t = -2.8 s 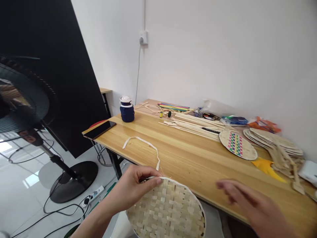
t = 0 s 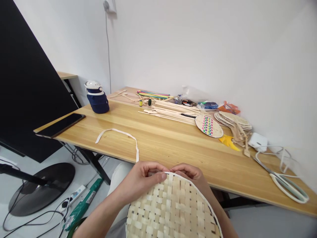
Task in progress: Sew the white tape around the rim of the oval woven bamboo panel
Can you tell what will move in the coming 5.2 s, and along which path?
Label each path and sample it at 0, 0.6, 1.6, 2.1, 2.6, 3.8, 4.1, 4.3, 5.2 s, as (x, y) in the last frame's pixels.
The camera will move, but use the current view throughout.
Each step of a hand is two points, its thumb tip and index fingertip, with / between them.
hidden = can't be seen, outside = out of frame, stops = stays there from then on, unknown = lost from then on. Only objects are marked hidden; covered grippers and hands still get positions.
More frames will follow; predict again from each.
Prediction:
oval woven bamboo panel: (172, 213) (172, 214) (171, 210) (173, 214) (174, 216) (175, 216) (176, 216) (174, 215) (157, 197)
white fabric tape: (138, 159) (138, 158) (138, 158) (139, 156) (139, 156) (140, 156) (140, 157) (140, 155) (137, 148)
left hand: (170, 175)/(170, 178) (170, 175)/(170, 180) (171, 175)/(173, 173) (173, 173)/(170, 180) (173, 176)/(171, 181) (173, 175)/(170, 179) (175, 175)/(169, 181) (175, 174)/(169, 181) (162, 160)/(159, 171)
right hand: (173, 171)/(169, 173) (174, 182)/(169, 177) (188, 178)/(185, 184) (185, 184)/(181, 192) (182, 168)/(178, 170) (174, 173)/(172, 177) (173, 172)/(175, 177) (173, 170)/(173, 174) (179, 167)/(174, 169)

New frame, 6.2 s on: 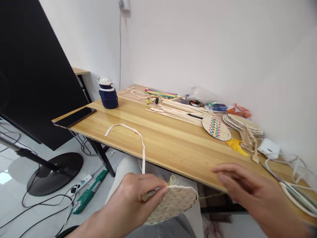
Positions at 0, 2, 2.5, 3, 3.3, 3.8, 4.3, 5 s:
oval woven bamboo panel: (168, 202) (145, 185) (137, 183) (166, 191) (167, 195) (166, 202) (163, 201) (162, 194)
white fabric tape: (144, 165) (143, 157) (142, 153) (144, 176) (146, 180) (146, 178) (146, 176) (145, 171)
left hand: (164, 187)/(170, 195) (143, 165)/(145, 169) (134, 162)/(136, 167) (160, 204)/(166, 200) (160, 214)/(170, 207) (161, 203)/(168, 205) (160, 198)/(167, 201) (158, 200)/(171, 195)

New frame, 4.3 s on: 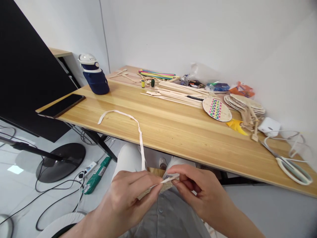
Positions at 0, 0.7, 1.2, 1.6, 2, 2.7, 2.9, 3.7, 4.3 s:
oval woven bamboo panel: (162, 184) (161, 178) (160, 179) (158, 175) (157, 173) (162, 179) stops
white fabric tape: (143, 162) (142, 158) (141, 154) (141, 142) (138, 127) (139, 128) (139, 128) (144, 149) (141, 148)
left hand: (158, 183)/(166, 185) (157, 184)/(171, 179) (157, 180)/(169, 167) (156, 158)/(164, 153) (154, 135)/(159, 137) (163, 145)/(164, 145) (163, 142)/(165, 144) (158, 143)/(162, 143) (157, 143)/(161, 140)
right hand: (174, 180)/(166, 175) (180, 177)/(174, 178) (175, 170)/(173, 174) (172, 156)/(173, 161) (169, 145)/(172, 148) (169, 144)/(170, 146) (166, 145)/(168, 149) (169, 146)/(172, 151) (169, 145)/(172, 150)

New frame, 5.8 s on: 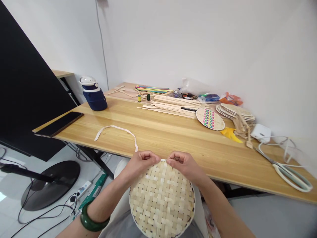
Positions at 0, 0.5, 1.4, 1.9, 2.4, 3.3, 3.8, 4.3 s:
oval woven bamboo panel: (162, 199) (162, 201) (157, 199) (157, 199) (156, 201) (156, 195) (142, 181) (136, 178)
left hand: (163, 158)/(158, 164) (164, 161)/(163, 162) (161, 162)/(161, 164) (161, 161)/(161, 164) (163, 163)/(163, 166) (155, 159)/(154, 163) (139, 149)/(137, 155) (131, 151)/(130, 153)
right hand: (166, 160)/(170, 166) (166, 162)/(169, 167) (173, 166)/(167, 170) (173, 169)/(167, 170) (171, 168)/(168, 176) (189, 181)/(185, 177) unknown

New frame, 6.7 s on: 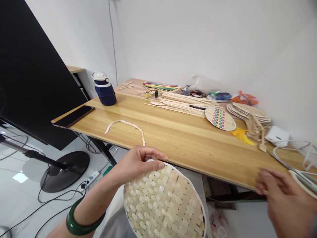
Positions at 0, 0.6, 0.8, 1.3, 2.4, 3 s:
oval woven bamboo panel: (163, 204) (163, 201) (164, 202) (165, 205) (160, 195) (139, 187)
left hand: (166, 165)/(165, 164) (166, 166)/(167, 167) (168, 165)/(169, 168) (168, 167)/(169, 169) (165, 157)/(162, 161) (138, 150)/(137, 157)
right hand: (260, 172)/(261, 170) (174, 166)/(168, 168) (174, 165)/(169, 168) (173, 165)/(170, 170) (198, 173)/(192, 176) unknown

